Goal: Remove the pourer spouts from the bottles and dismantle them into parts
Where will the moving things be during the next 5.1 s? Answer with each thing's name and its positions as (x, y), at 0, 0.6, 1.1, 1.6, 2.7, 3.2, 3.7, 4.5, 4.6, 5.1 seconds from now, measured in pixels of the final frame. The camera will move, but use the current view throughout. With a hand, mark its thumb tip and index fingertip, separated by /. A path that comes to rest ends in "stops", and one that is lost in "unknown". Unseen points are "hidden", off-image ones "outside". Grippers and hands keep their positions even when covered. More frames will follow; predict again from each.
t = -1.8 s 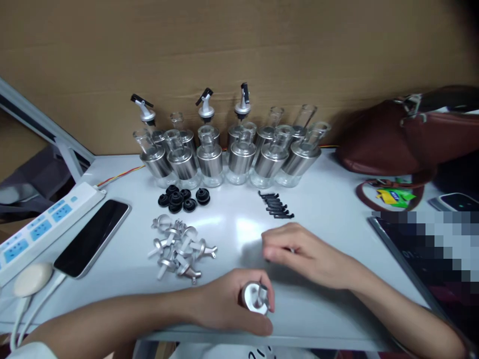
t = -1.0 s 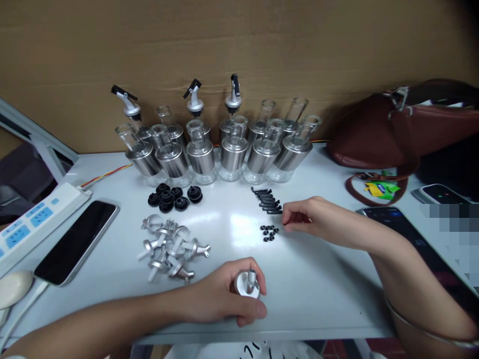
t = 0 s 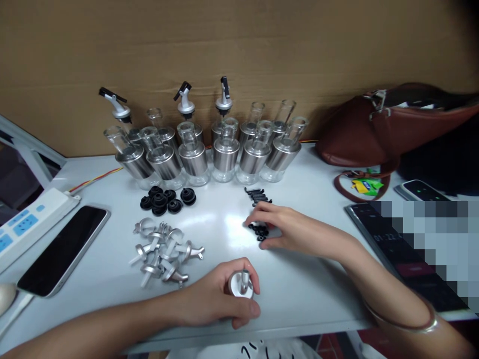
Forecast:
silver pourer spout body: (242, 285) (239, 287) (237, 286) (237, 292) (245, 297) (244, 313) (257, 281) (250, 216) stops
black rubber stopper: hidden hidden hidden hidden (228, 295) (225, 311) (225, 290) (180, 196) (169, 185) (169, 189)
left hand: (265, 313)/(253, 290) (265, 331)/(251, 295) (283, 318)/(256, 301) (268, 336)/(235, 316) (247, 313)/(221, 316) outside/(220, 330) (213, 301)/(208, 298) (166, 197)/(181, 193) (158, 186)/(171, 182) (163, 183)/(167, 182)
right hand: (261, 243)/(246, 227) (251, 243)/(249, 224) (232, 297)/(250, 289) (239, 292)/(259, 291) (248, 318)/(272, 296) (252, 342)/(269, 303) (278, 280)/(289, 275) (264, 221)/(257, 220) stops

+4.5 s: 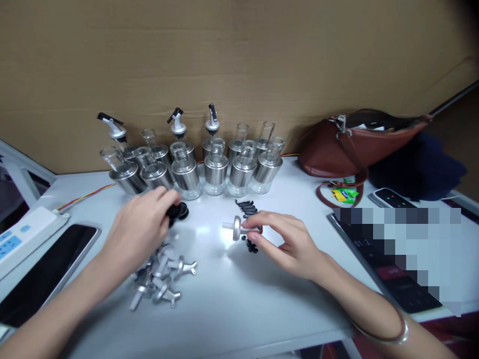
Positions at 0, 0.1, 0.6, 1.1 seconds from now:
silver pourer spout body: (237, 228) (238, 229) (236, 230) (211, 262)
black rubber stopper: (173, 211) (162, 201) (162, 204) hidden
left hand: (159, 212)/(174, 208) (151, 202)/(164, 198) (156, 199)/(160, 198) (163, 205)/(161, 206)
right hand: (250, 233)/(244, 232) (251, 232)/(244, 231) (250, 233)/(243, 233) (227, 280)/(212, 263)

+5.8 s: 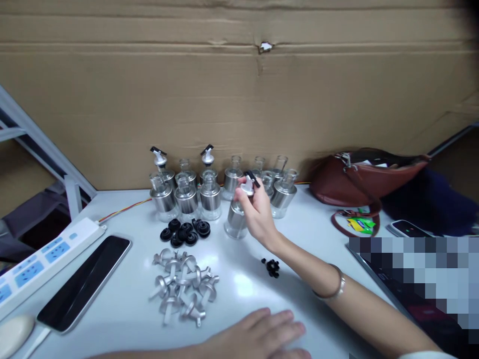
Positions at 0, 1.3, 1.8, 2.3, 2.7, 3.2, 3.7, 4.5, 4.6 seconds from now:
glass bottle with steel sleeve: (237, 215) (268, 334) (269, 323) (260, 322) (269, 274) (238, 202) (236, 197) (241, 196) (241, 196)
silver pourer spout body: (248, 185) (275, 269) (265, 234) (277, 249) (317, 212) (259, 182) (252, 179) (245, 277) (247, 285)
black spout lever: (252, 177) (269, 243) (255, 218) (271, 235) (326, 194) (261, 172) (252, 170) (250, 265) (250, 272)
right hand: (238, 188)/(237, 182) (274, 306)/(276, 276) (257, 209)/(257, 230) (256, 285)/(263, 254) (280, 226)/(309, 214) (241, 183)/(251, 180) (239, 181)/(248, 178) (248, 275)/(263, 286) (248, 286)/(253, 284)

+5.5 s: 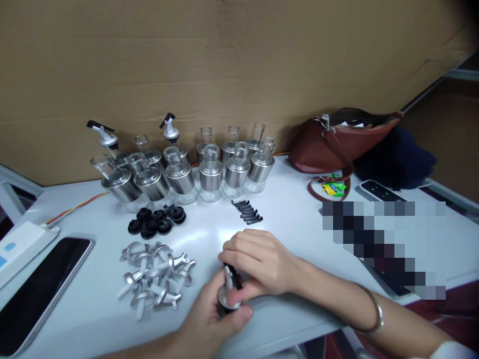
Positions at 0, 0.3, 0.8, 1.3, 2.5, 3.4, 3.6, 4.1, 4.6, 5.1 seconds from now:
silver pourer spout body: (228, 290) (245, 334) (234, 293) (232, 278) (228, 267) stops
black spout lever: (234, 274) (253, 267) (256, 197) (248, 204) hidden hidden hidden hidden hidden hidden
small black spout cap: hidden (248, 326) (232, 268) (236, 257) (228, 248) (256, 221) (266, 236) (258, 240) hidden hidden
black rubber stopper: (224, 309) hidden hidden hidden hidden (227, 285) stops
left hand: (252, 301)/(248, 283) (258, 334)/(257, 325) (247, 302)/(232, 290) (232, 283)/(241, 286) (229, 265)/(237, 268) (223, 262)/(230, 274) stops
right hand: (222, 307)/(223, 265) (265, 262)/(248, 278) (255, 191)/(258, 196) (248, 204)/(243, 202) (229, 248)/(234, 259) (252, 227)/(257, 227) (266, 241)/(267, 239) (257, 254)/(251, 236) (248, 259)/(241, 240) (251, 265)/(238, 242)

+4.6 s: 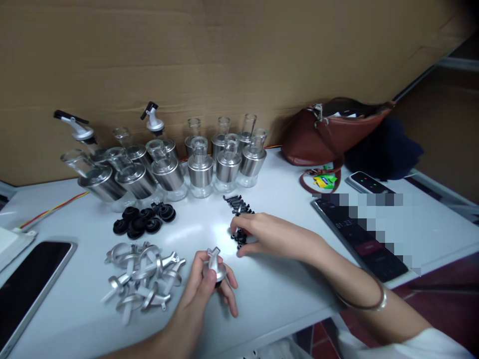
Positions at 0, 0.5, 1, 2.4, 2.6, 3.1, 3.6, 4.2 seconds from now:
silver pourer spout body: (214, 266) (214, 267) (224, 267) (230, 314) (222, 307) (210, 267) (190, 299) (177, 297)
black rubber stopper: (218, 281) (217, 282) (210, 274) (214, 314) (206, 308) (121, 210) (136, 211) (142, 211)
left hand: (211, 261)/(222, 269) (214, 261)/(223, 270) (225, 269)/(227, 272) (212, 322)/(187, 325) (206, 323)/(185, 316) (107, 215)/(103, 224) (128, 210)/(137, 213) (135, 212)/(139, 215)
right hand: (239, 256)/(232, 237) (241, 261)/(229, 239) (222, 288)/(226, 270) unknown

